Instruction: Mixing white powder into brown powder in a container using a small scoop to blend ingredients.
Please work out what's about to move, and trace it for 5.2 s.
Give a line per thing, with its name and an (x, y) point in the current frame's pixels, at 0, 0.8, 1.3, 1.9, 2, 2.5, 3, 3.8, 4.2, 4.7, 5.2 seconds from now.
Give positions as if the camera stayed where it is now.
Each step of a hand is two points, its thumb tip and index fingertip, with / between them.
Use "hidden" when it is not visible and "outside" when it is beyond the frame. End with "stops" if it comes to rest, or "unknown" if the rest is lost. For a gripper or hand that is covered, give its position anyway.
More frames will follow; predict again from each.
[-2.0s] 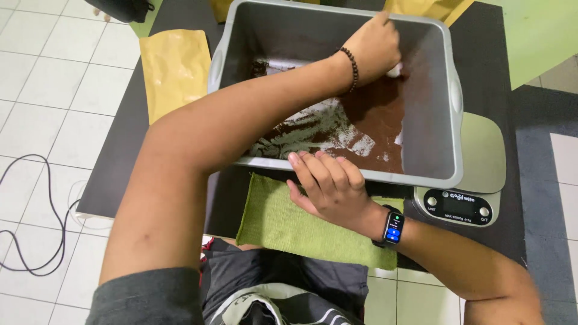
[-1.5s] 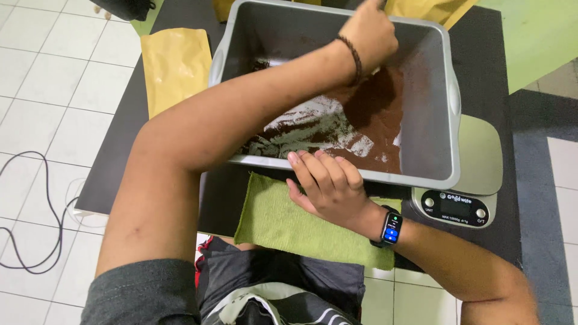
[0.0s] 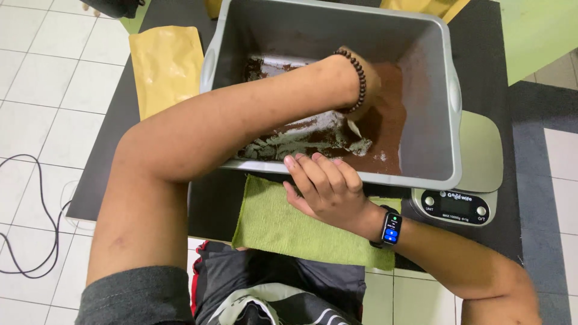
small white scoop: (353, 126) (390, 103) (390, 68) (365, 52) (362, 66) (356, 55) (362, 69) (371, 73) (376, 75) (382, 87) (385, 72)
left hand: (352, 119)/(354, 99) (384, 81)/(378, 84) (372, 57)/(372, 67) (368, 62)/(357, 34) (360, 64)/(355, 46) (353, 63)/(352, 30) (364, 62)/(358, 45) (356, 39)/(356, 33) (371, 64)/(370, 51) (375, 71)/(372, 72) (370, 61)/(369, 68)

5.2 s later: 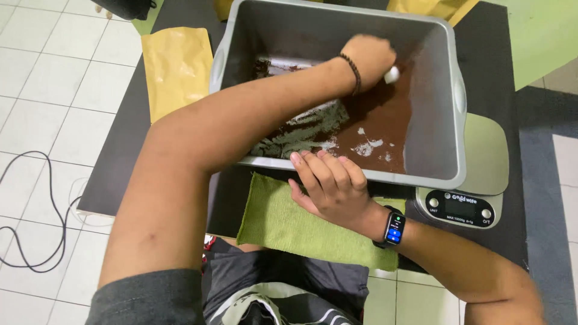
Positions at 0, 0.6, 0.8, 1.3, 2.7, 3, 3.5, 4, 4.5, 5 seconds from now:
small white scoop: (391, 75) (388, 76) (395, 77) (400, 90) (396, 85) (397, 87) (399, 61) (398, 66) (377, 77) (398, 98)
left hand: (377, 64)/(375, 71) (379, 63)/(377, 65) (383, 61)/(378, 69) (391, 67)/(386, 70) (392, 68)/(386, 73) (391, 65)/(386, 69) (392, 51)/(385, 55) (392, 55)/(383, 56) (379, 62)/(374, 59) (387, 81)/(384, 80)

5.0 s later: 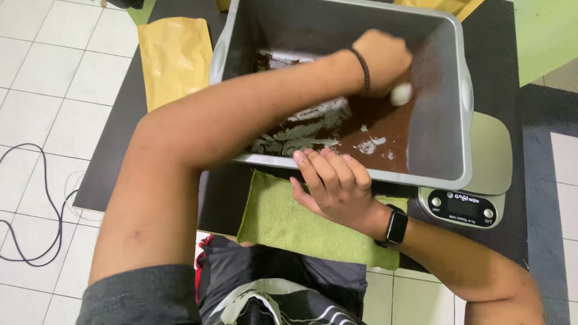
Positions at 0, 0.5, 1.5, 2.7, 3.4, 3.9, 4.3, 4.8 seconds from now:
small white scoop: (401, 94) (397, 65) (400, 94) (396, 81) (396, 64) (396, 50) hidden hidden
left hand: (390, 76)/(387, 75) (385, 63)/(383, 62) (398, 80)/(392, 73) (401, 75)/(389, 66) (398, 51)/(390, 55) (392, 35)/(384, 40) (385, 45)/(366, 46) (372, 24)/(370, 23)

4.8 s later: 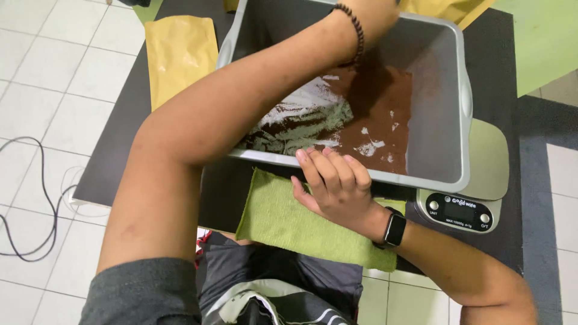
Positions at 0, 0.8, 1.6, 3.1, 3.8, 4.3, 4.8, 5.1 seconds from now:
small white scoop: hidden hidden hidden (399, 92) (396, 94) (392, 77) (386, 75) (389, 90)
left hand: (376, 31)/(374, 30) (366, 30)/(362, 28) (386, 42)/(381, 51) (400, 77)/(388, 77) (398, 73)/(393, 76) (395, 64)/(386, 62) (389, 73)/(383, 57) (387, 80)/(383, 70)

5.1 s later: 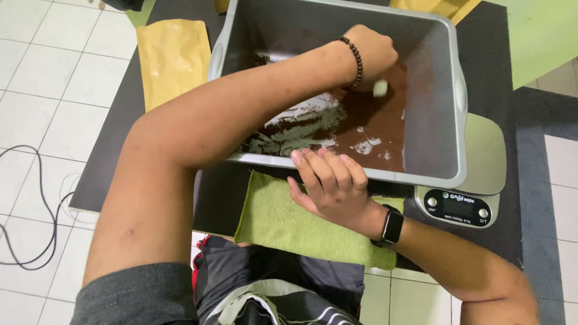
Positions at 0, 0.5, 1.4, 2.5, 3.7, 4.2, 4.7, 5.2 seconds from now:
small white scoop: (380, 88) (394, 120) (384, 86) (379, 73) (359, 69) (350, 76) (394, 74) (389, 68)
left hand: (378, 78)/(373, 68) (393, 95)/(387, 95) (381, 62)/(377, 67) (383, 60)/(376, 55) (363, 47)/(364, 40) (366, 61)/(362, 53) (390, 55)/(384, 61) (380, 54)/(379, 57)

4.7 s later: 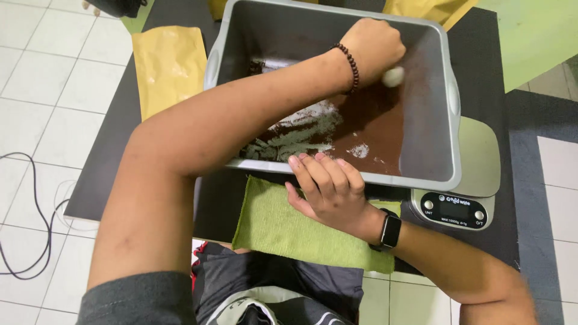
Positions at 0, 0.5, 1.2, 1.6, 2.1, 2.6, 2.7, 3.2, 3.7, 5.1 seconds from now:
small white scoop: (392, 77) (386, 70) (390, 87) (398, 96) (393, 121) (395, 79) (385, 86) (378, 75) (365, 66) (390, 94)
left hand: (387, 58)/(382, 64) (377, 57)/(376, 60) (394, 89)/(378, 75) (393, 80)/(387, 75) (393, 94)/(387, 93) (383, 64)/(377, 71) (382, 71)/(376, 70) (372, 66)/(366, 59) (373, 67)/(358, 53) (388, 78)/(382, 63)

